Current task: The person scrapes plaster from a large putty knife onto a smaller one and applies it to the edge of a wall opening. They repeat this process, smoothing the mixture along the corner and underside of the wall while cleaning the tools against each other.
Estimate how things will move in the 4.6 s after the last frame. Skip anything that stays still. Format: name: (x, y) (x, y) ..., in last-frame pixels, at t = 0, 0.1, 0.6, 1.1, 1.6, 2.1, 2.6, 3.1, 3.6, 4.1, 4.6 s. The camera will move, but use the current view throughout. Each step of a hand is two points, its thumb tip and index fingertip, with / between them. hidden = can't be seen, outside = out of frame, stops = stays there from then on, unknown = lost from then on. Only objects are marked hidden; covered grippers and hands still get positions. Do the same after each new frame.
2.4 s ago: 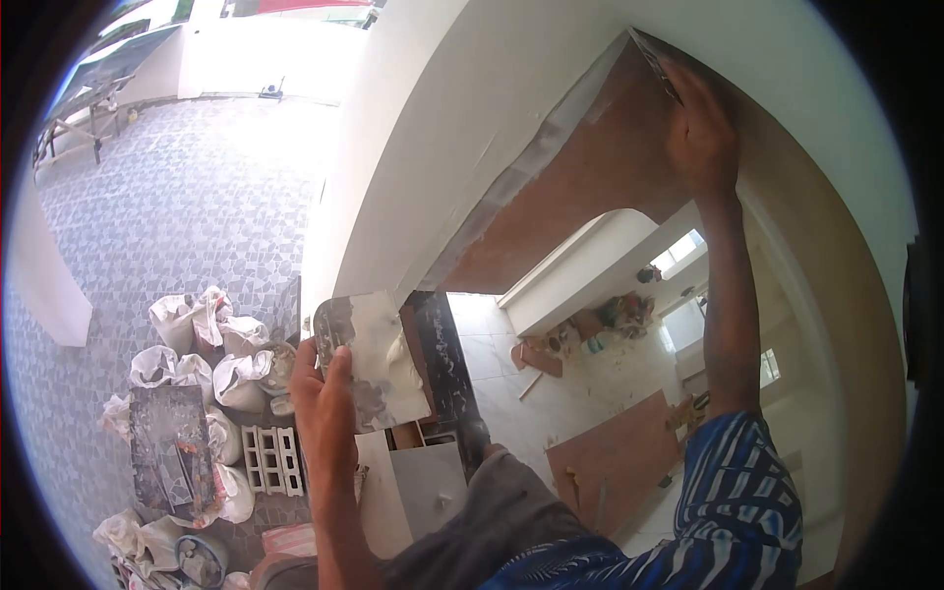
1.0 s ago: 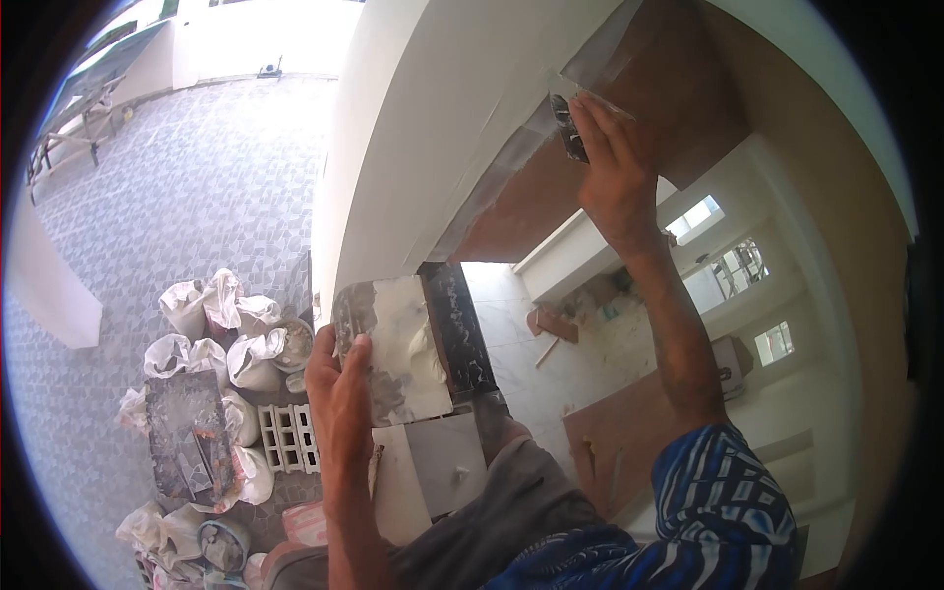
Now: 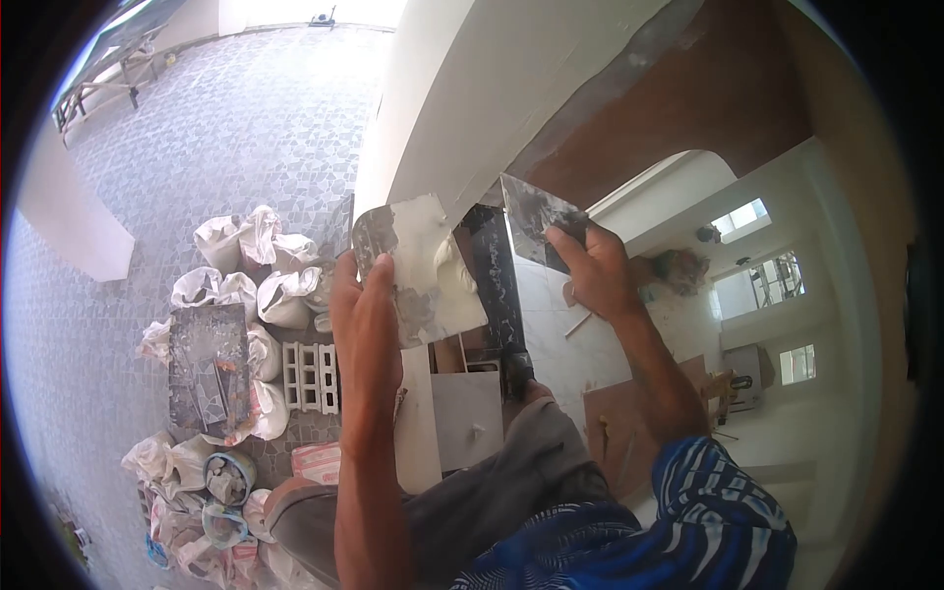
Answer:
smaller putty knife: (541, 224) (543, 237) (497, 289) (746, 34) (725, 21) (742, 17) (589, 146) (493, 265) (602, 168) (505, 241) (535, 248)
left hand: (385, 258)/(390, 246) (384, 256)/(391, 245) (399, 259)/(408, 243) (385, 255)/(395, 241) (386, 255)/(391, 238) (386, 254)/(389, 241) (377, 254)/(377, 245) (382, 252)/(374, 247) (374, 254)/(347, 256) (369, 253)/(344, 255) (385, 256)/(390, 244)
right hand: (554, 233)/(543, 229) (556, 246)/(540, 243) (529, 329)/(490, 286) (762, 81)/(748, 24) (734, 55)/(715, 6) (744, 62)/(732, 8) (594, 163)/(581, 125) (506, 272)/(493, 248) (604, 196)/(602, 149) (514, 249)/(504, 224) (532, 276)/(523, 243)

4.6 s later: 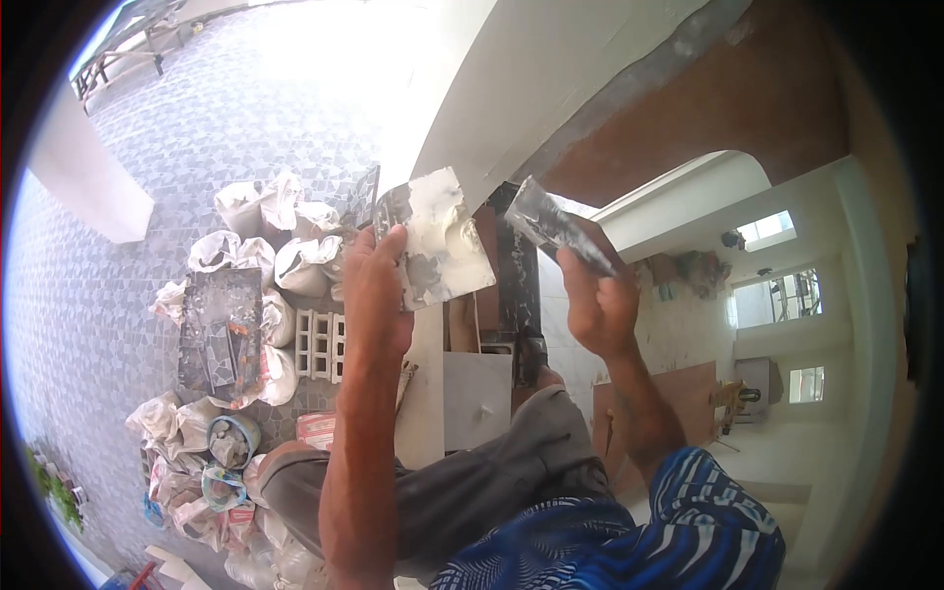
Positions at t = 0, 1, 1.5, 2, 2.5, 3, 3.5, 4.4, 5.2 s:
large putty knife: (434, 239) (443, 233) (399, 205) (437, 190) (496, 194) (489, 250) (436, 246) (439, 239) (453, 277)
smaller putty knife: (561, 230) (501, 294) (563, 267) (518, 288) (521, 270) (534, 233) (577, 195) (563, 247) (513, 300)
left hand: (399, 226)/(406, 214) (409, 229)/(422, 213) (360, 204)/(364, 184) (418, 234)/(391, 192) (461, 255)/(469, 207) (468, 266)/(475, 227) (401, 230)/(408, 220) (405, 219)/(410, 209) (437, 252)/(450, 246)
right hand: (556, 261)/(549, 223) (509, 351)/(499, 279) (573, 293)/(564, 265) (529, 294)/(522, 282) (530, 261)/(519, 245) (558, 214)/(542, 197) (591, 233)/(582, 197) (582, 262)/(569, 243) (520, 255)/(510, 254)

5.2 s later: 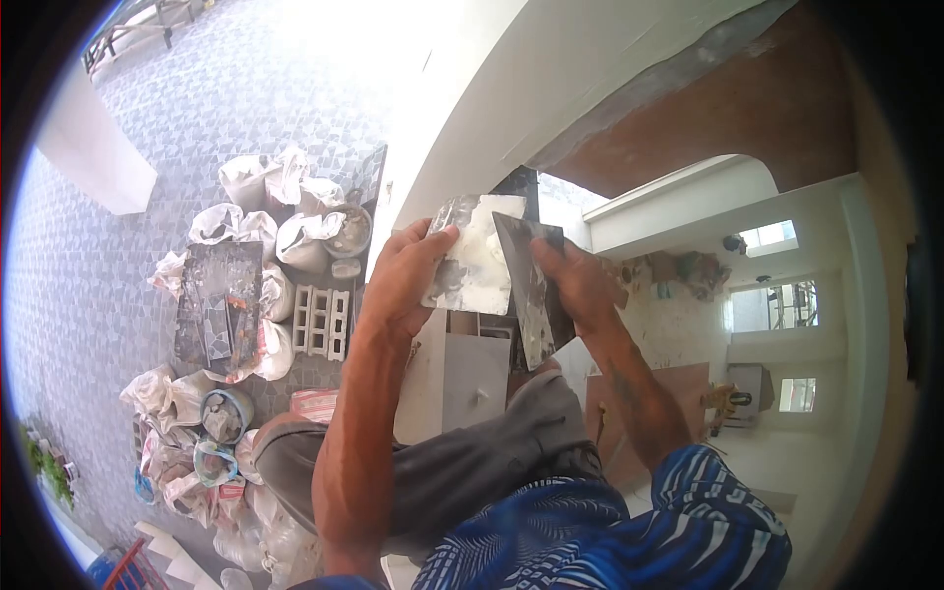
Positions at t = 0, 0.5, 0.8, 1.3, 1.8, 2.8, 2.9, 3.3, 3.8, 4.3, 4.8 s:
large putty knife: (472, 254) (437, 215) (441, 162) (377, 161) (365, 176) (407, 178) (411, 177) stops
smaller putty knife: (528, 280) (552, 309) (528, 249) (456, 223) (476, 210) (811, 85) (825, 64) hidden hidden hidden hidden
left hand: (459, 228)/(470, 224) (415, 191)/(406, 174) (409, 186)/(395, 158) (358, 173)/(343, 152) (341, 172)/(330, 158) (372, 163)/(362, 152) (378, 167)/(374, 159) (386, 169)/(380, 164) (381, 165)/(373, 155) (380, 166)/(366, 152) (385, 167)/(381, 159)
right hand: (538, 237)/(526, 236) (560, 297)/(557, 280) (561, 278)/(545, 251) (495, 252)/(455, 230) (519, 235)/(479, 206) (817, 127)/(815, 90) (832, 107)/(832, 69) unknown

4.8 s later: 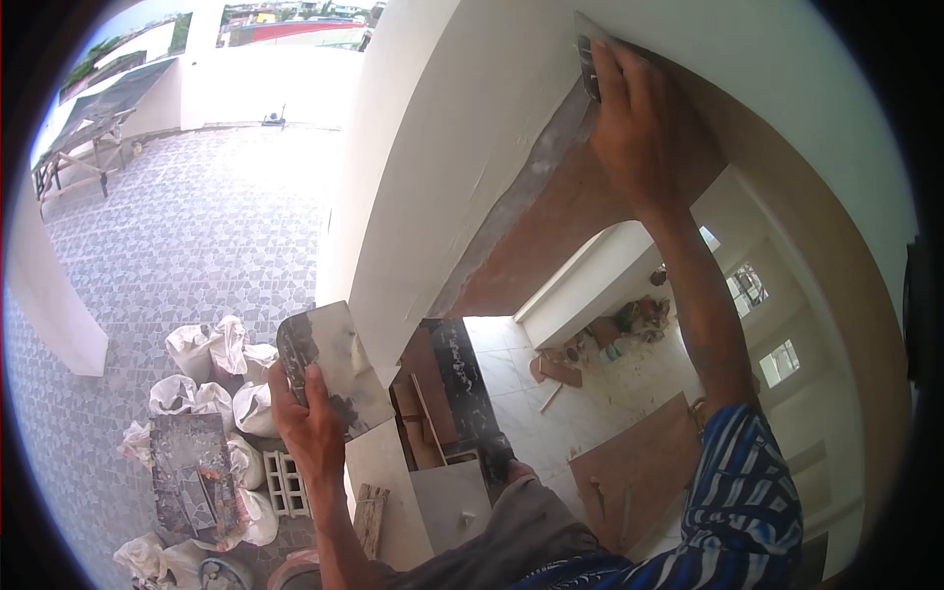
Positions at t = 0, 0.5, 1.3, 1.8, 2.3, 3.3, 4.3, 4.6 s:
large putty knife: (336, 370) (335, 370) (341, 373) (347, 370) (353, 370) stops
smaller putty knife: (593, 56) (574, 102) (504, 230) (594, 66) (572, 114) (544, 131) (584, 81) (537, 175)
left hand: (311, 369)/(307, 359) (310, 368)/(304, 355) (316, 372)/(309, 360) (321, 369)/(312, 356) (328, 367)/(320, 354) stops
right hand: (607, 95)/(594, 45) (568, 131)/(556, 86) (503, 245)/(494, 214) (601, 95)/(585, 50) (582, 139)/(564, 96) (567, 142)/(542, 101) (598, 108)/(581, 64) (531, 189)/(525, 156)

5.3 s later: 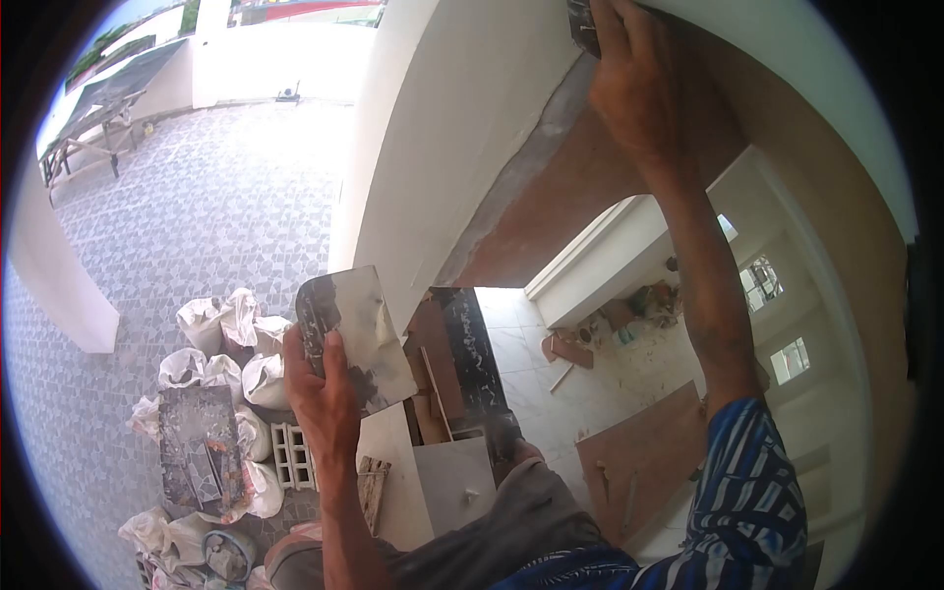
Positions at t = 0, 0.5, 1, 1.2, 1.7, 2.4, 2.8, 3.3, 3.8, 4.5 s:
large putty knife: (356, 341) (346, 340) (352, 342) (349, 339) (345, 343) (379, 354) (382, 359) (375, 353) (363, 352) (355, 354)
smaller putty knife: (592, 22) (499, 183) (560, 107) (529, 143) (468, 250) (430, 329) (441, 367) (541, 150) (515, 154) (454, 258)
left hand: (328, 336)/(319, 326) (323, 335)/(313, 323) (326, 339)/(314, 328) (325, 334)/(313, 322) (323, 338)/(314, 328) (350, 340)/(348, 327) (353, 343)/(351, 331) (342, 338)/(339, 328) (329, 343)/(323, 333) (320, 345)/(310, 335)
right hand: (607, 40)/outside (500, 197)/(488, 161) (578, 137)/(559, 90) (531, 157)/(523, 125) (465, 262)/(458, 234) (485, 334)/(450, 325) (482, 358)/(445, 360) (575, 175)/(549, 144) (534, 182)/(509, 141) (456, 277)/(447, 250)

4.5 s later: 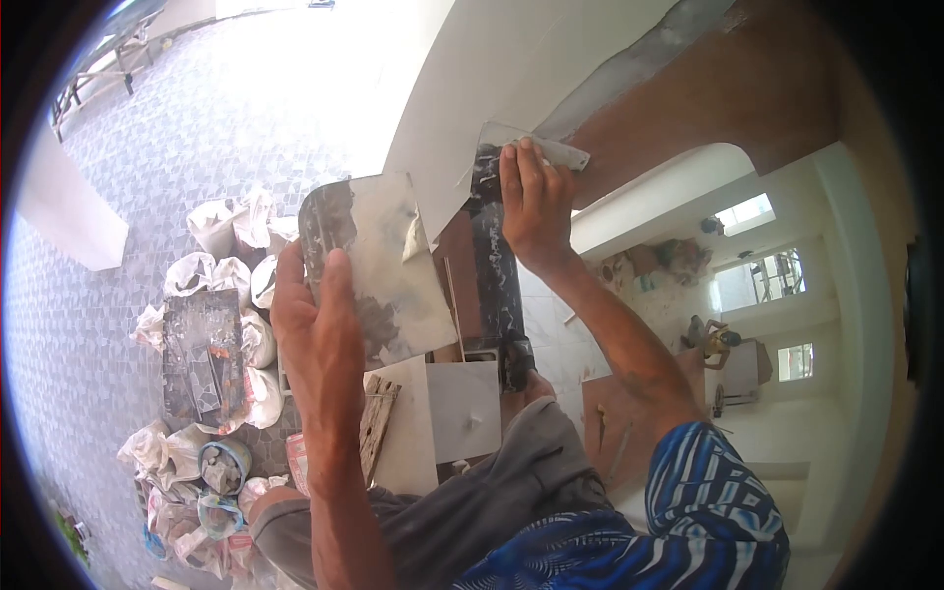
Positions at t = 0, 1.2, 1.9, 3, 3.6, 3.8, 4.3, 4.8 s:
large putty knife: (378, 270) (378, 271) (371, 272) (361, 281) (374, 284) (403, 286) (420, 296) (395, 286)
smaller putty knife: (516, 162) (504, 195) (561, 94) (491, 191) (500, 249) (477, 266) (508, 303) (575, 142)
left hand: (331, 255)/(319, 241) (340, 255)/(309, 235) (331, 259)/(320, 241) (319, 261)/(317, 238) (333, 268)/(331, 255) (365, 274)/(365, 260) (385, 281)/(392, 265) (356, 266)/(350, 246)
right hand: (514, 186)/(509, 151) (505, 213)/(501, 181) (559, 118)/(555, 74) (489, 206)/(481, 175) (511, 272)/(499, 258) (516, 306)/(490, 269) (547, 318)/(512, 296) (594, 179)/(581, 132)

